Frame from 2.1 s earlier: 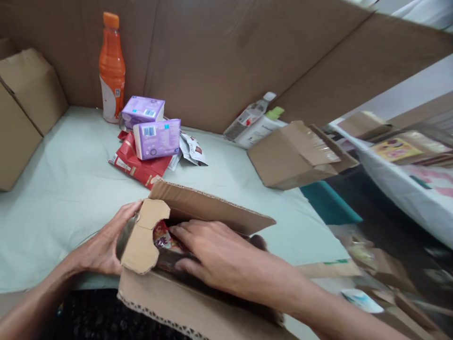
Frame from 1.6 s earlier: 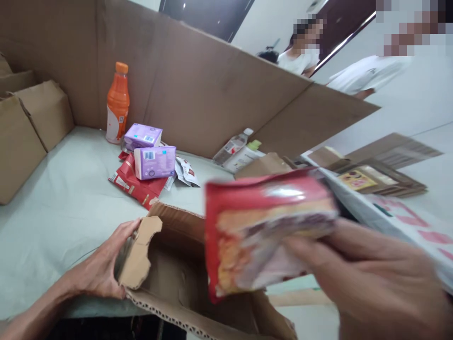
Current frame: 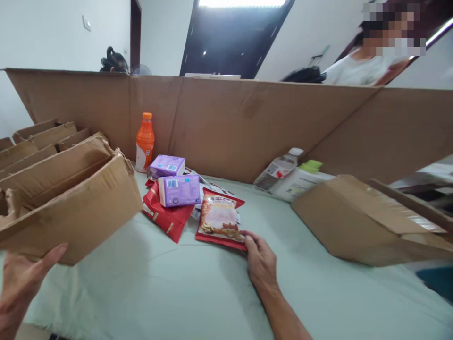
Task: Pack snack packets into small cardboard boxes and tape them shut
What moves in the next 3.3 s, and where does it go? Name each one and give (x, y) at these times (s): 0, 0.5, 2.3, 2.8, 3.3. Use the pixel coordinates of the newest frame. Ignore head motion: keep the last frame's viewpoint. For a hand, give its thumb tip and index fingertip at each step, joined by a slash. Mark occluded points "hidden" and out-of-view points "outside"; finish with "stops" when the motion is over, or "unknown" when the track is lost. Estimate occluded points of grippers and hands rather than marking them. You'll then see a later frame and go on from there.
small open cardboard box with torn flap: (131, 193) (109, 167) hidden hidden (137, 152)
cardboard box with clear tape: (365, 223) (365, 223) (412, 207) (439, 267) outside
right hand: (246, 236)/(240, 233) (246, 236)/(240, 232) (410, 212)/(442, 208) unknown

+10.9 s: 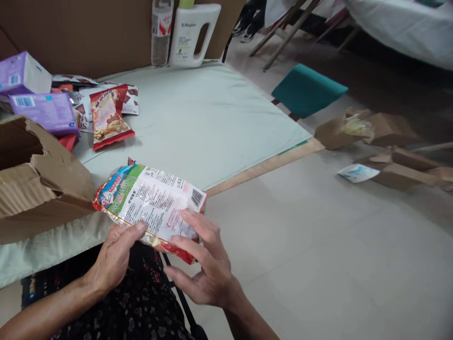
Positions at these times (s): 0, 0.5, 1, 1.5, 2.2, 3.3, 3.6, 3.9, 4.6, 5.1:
clear and red snack bag with white label: (152, 206) (149, 206) (144, 207) (144, 206) (143, 195) (157, 172) (157, 174) (159, 174) (170, 170) (163, 169)
left hand: (147, 216)/(162, 214) (145, 223)/(161, 237) (147, 224)/(162, 247) (145, 222)/(154, 235) (151, 227)/(170, 224) (178, 168)/(180, 176) (156, 160)/(163, 170) (158, 163)/(181, 148) (157, 156)/(167, 152) (143, 149)/(149, 160)
right hand: (173, 259)/(170, 243) (173, 245)/(169, 256) (178, 251)/(166, 249) (164, 245)/(154, 242) (180, 221)/(166, 221) (203, 175)/(193, 181) (198, 174)/(194, 170) (205, 169)/(196, 173) (201, 160)/(190, 166) (185, 158)/(176, 158)

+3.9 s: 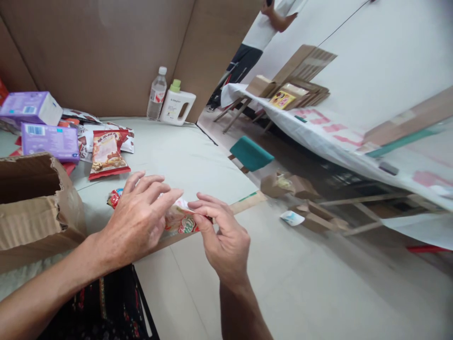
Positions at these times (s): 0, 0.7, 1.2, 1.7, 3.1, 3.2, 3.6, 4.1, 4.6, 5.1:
cardboard box with clear tape: (37, 212) (37, 212) (37, 212) (37, 212) (37, 212) (37, 212) (37, 212) (37, 212) (21, 247) (28, 233)
clear and red snack bag with white label: (161, 212) (170, 210) (164, 208) (166, 208) (167, 205) (162, 204) (159, 208) (165, 86) outside (14, 242)
left hand: (163, 204)/(181, 194) (161, 197)/(169, 195) (148, 189)/(151, 198) (148, 186)/(155, 189) (135, 183)/(147, 175) (141, 191)/(149, 175) (85, 300)/(111, 289) outside outside outside
right hand: (198, 213)/(192, 216) (195, 205)/(187, 209) (182, 201)/(175, 200) (186, 193)/(181, 200) (175, 201)/(175, 181) (173, 200)/(168, 191) (177, 201)/(182, 205) (155, 110)/(166, 116) outside (33, 233)/(30, 232)

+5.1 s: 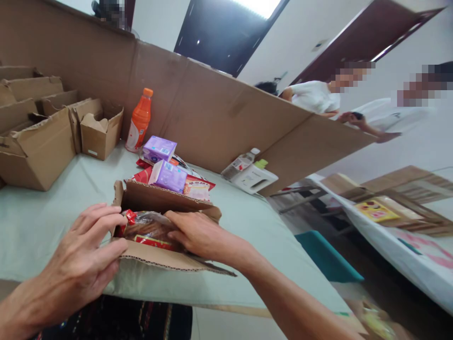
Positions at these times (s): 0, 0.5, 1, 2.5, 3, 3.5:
cardboard box with clear tape: (168, 230) (163, 232) (147, 230) (147, 258) (284, 238) (268, 197)
clear and red snack bag with white label: (152, 230) (158, 226) (165, 221) hidden hidden hidden
left hand: (110, 244)/(128, 249) (111, 244)/(131, 241) (124, 240)/(138, 235) unknown
right hand: (173, 231)/(167, 229) (170, 215)/(149, 212) (210, 231)/(196, 231) (216, 301)/(208, 250) (323, 246)/(330, 243) (296, 200)/(310, 196)

